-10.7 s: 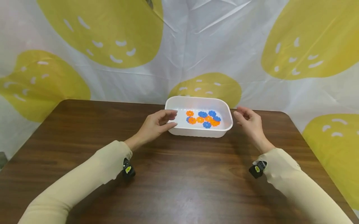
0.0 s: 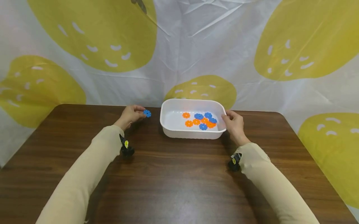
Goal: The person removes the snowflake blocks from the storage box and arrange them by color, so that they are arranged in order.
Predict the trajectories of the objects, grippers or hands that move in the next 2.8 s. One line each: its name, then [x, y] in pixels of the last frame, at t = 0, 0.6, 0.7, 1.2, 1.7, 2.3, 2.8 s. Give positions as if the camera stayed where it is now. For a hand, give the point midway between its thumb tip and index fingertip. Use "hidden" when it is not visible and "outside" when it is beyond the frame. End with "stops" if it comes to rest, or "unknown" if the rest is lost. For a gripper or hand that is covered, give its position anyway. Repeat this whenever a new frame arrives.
left hand: [149, 113] [148, 117] [148, 117] [147, 117] [147, 117] [147, 117] [162, 107]

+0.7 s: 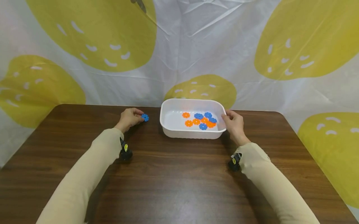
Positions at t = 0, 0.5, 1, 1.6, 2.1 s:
left hand: [148, 117] [147, 117] [147, 117] [147, 117] [162, 107]

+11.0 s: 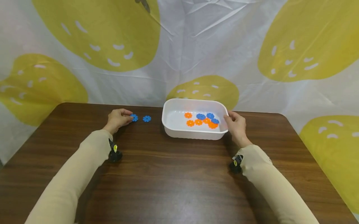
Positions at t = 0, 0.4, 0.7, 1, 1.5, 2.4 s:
left hand: [138, 116] [138, 116] [138, 116] [138, 117] [138, 117] [176, 104]

